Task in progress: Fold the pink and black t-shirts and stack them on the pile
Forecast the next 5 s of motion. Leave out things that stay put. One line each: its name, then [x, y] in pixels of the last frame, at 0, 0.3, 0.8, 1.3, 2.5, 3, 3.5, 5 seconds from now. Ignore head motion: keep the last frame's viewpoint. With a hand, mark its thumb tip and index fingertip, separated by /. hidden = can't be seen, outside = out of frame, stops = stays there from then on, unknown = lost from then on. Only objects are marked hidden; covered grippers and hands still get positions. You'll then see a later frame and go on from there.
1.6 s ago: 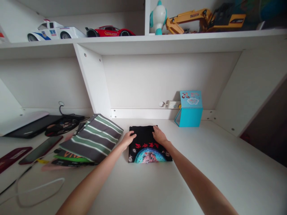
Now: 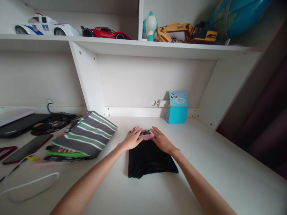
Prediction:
black t-shirt with colorful print: [151, 155] [150, 155] [150, 159] [150, 157] hidden hidden [228, 158] [228, 158]
gray and green striped shirt: [87, 134] [87, 134] [87, 134] [87, 134] [87, 134] [87, 134] [86, 134] [166, 166]
left hand: [143, 139]/[142, 129] [140, 142]/[139, 134] [143, 145]/[138, 132] [143, 146]/[135, 132] [136, 139]/[134, 131] [137, 141]/[135, 132] [114, 126]/[113, 122] [164, 207]/[160, 208]
right hand: [151, 138]/[150, 131] [146, 145]/[145, 137] [142, 139]/[138, 134] [140, 134]/[137, 131] unknown

